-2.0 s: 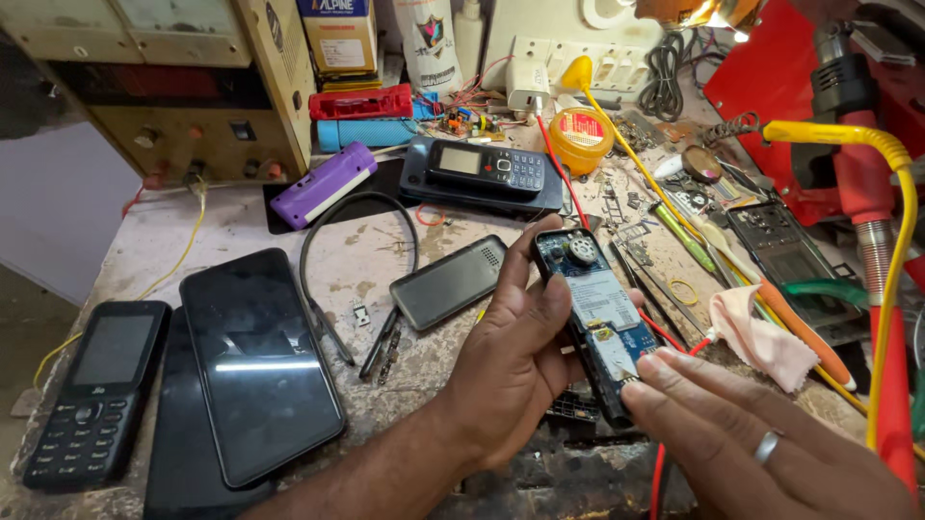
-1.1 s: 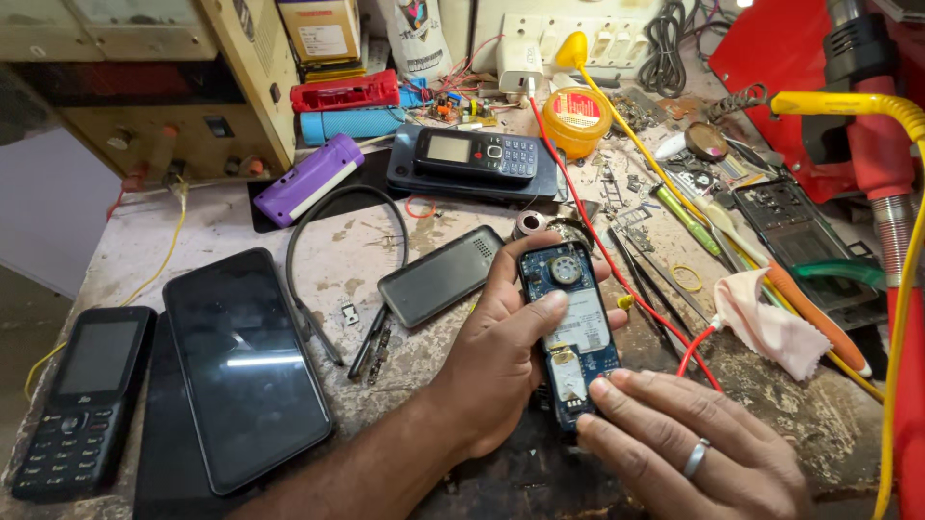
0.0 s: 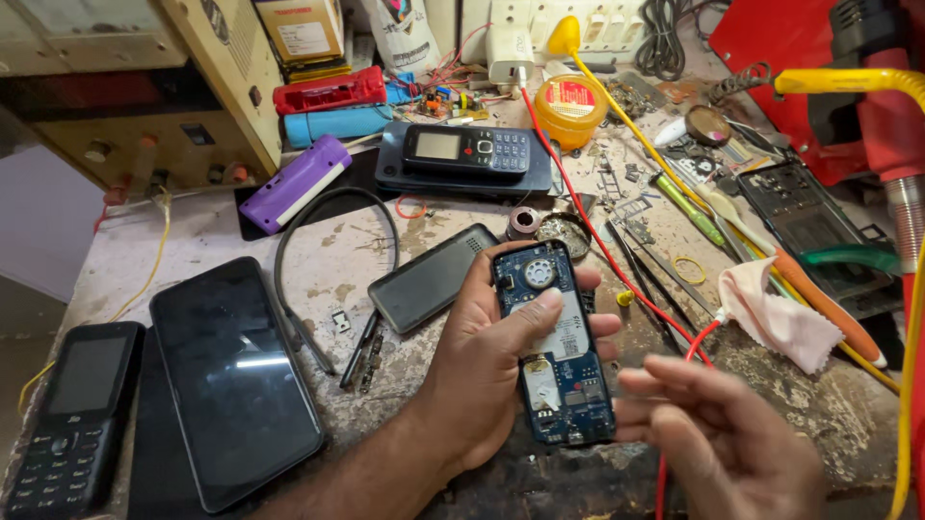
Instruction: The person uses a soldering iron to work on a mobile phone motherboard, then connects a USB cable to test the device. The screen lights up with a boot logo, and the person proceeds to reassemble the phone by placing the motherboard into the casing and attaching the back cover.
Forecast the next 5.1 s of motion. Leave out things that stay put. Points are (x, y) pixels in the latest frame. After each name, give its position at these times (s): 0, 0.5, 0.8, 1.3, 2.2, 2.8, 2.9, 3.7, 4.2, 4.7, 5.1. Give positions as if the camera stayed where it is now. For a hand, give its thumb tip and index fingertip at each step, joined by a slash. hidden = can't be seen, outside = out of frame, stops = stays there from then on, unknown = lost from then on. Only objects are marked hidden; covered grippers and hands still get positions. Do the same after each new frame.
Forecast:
silver metal tweezers: (669, 270) (669, 270) (657, 262) (701, 251) (707, 423) (677, 446) (672, 449) (680, 447) (786, 402) (722, 422) (676, 437)
left hand: (551, 296)/(547, 257) (552, 304)/(546, 258) (547, 298)/(542, 252) (550, 299)/(542, 253) (540, 289)/(536, 247) (540, 290)/(534, 246) (539, 290)/(534, 246) (564, 308)/(533, 237) (579, 315)/(546, 231) (581, 319)/(554, 234) (573, 306)/(552, 257)
right hand: (641, 415)/(645, 357) (698, 288)/(702, 264) (664, 266)/(668, 253) (714, 224)/(696, 205) (645, 379)/(675, 379) (621, 393)/(654, 399) (618, 397)/(653, 400) (624, 389)/(651, 395) (717, 371)/(672, 357) (605, 379)/(602, 338) (588, 464)/(601, 393)

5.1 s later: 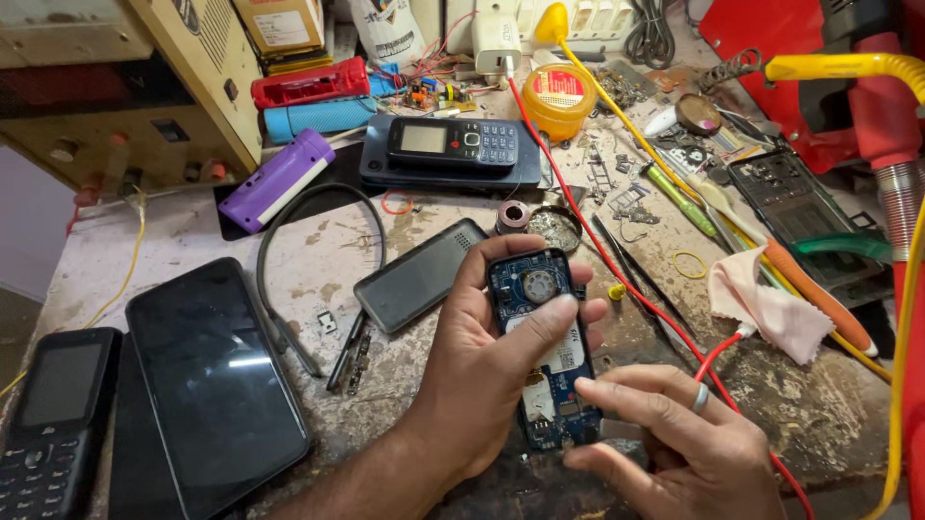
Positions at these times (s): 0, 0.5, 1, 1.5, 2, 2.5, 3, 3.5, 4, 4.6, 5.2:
opened phone with blue motherboard: (546, 350) (536, 364) (536, 372) (536, 367) (558, 371) (557, 382) (555, 373) (556, 376) (559, 377) (558, 381) (590, 378)
silver metal tweezers: (666, 436) (614, 454) (593, 504) (587, 488) (635, 462) (794, 398) (713, 430) (688, 408) (714, 383) (784, 349) (676, 319)
left hand: (559, 304)/(538, 253) (544, 289)/(538, 255) (534, 293)/(537, 263) (543, 300)/(540, 264) (582, 335)/(562, 267) (566, 338)/(558, 265) (559, 340)/(544, 263) (561, 342)/(548, 267) (582, 347)/(559, 273) (589, 352)/(553, 262) (619, 385)/(611, 317)
right hand: (579, 463)/(590, 391) (583, 465)/(579, 391) (576, 481)/(582, 405) (583, 464)/(578, 395) (602, 427)/(605, 396) (756, 385)/(721, 365) (649, 382)/(664, 357) (635, 373)/(651, 353) (648, 351)/(654, 339) (735, 346)/(683, 346) (651, 340)/(635, 313)

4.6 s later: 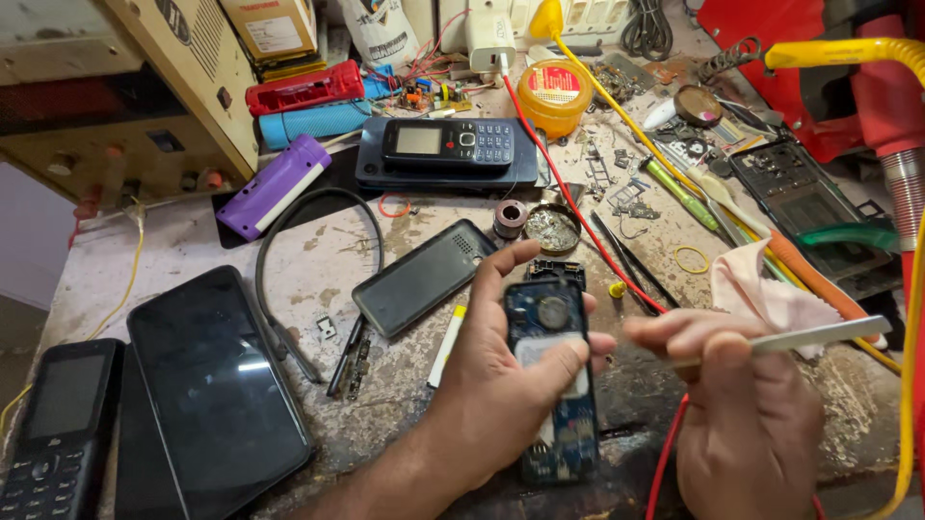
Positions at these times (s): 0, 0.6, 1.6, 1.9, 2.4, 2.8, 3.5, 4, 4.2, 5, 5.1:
opened phone with blue motherboard: (552, 380) (585, 376) (585, 299) (587, 303) (549, 284) (553, 319) (576, 341) (593, 313) (596, 315) (593, 321) (589, 321)
silver metal tweezers: (781, 342) (672, 313) (700, 273) (705, 280) (638, 279) (587, 278) (640, 237) (643, 226) (645, 220) (633, 232) (627, 231)
left hand: (583, 350)/(545, 259) (612, 384)/(605, 314) (568, 322)/(549, 263) (548, 295)/(537, 256) (534, 280)/(526, 224) (522, 270)/(542, 264) (567, 297)/(577, 285) (569, 313)/(593, 298) (567, 310)/(581, 299) (572, 313)/(574, 317) (570, 311)/(574, 311)
right hand: (730, 341)/(679, 341) (646, 335)/(631, 308) (689, 296)/(677, 282) (654, 311)/(664, 271) (572, 291)/(564, 278) (571, 315)/(571, 296) (622, 261)/(617, 255) (602, 292)/(605, 252) (605, 298)/(612, 255) (611, 282)/(608, 245) (611, 279)/(606, 244)

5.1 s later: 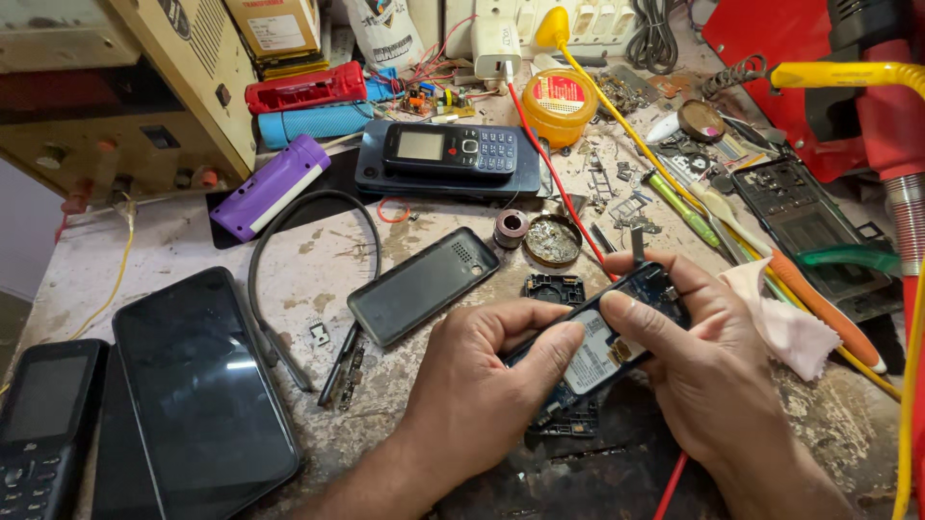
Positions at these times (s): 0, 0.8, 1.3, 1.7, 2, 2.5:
silver metal tweezers: (637, 253) (638, 298) (622, 286) (640, 283) (613, 295) (651, 303)
left hand: (578, 333)/(582, 333) (544, 312)/(546, 282) (554, 320)/(546, 242) (556, 312)/(550, 251) (541, 310)/(509, 238) (582, 339)/(587, 297)
right hand: (621, 301)/(615, 264) (590, 329)/(586, 322) (609, 314)/(584, 301) (611, 303)/(584, 292) (575, 332)/(554, 307) (596, 312)/(577, 298)

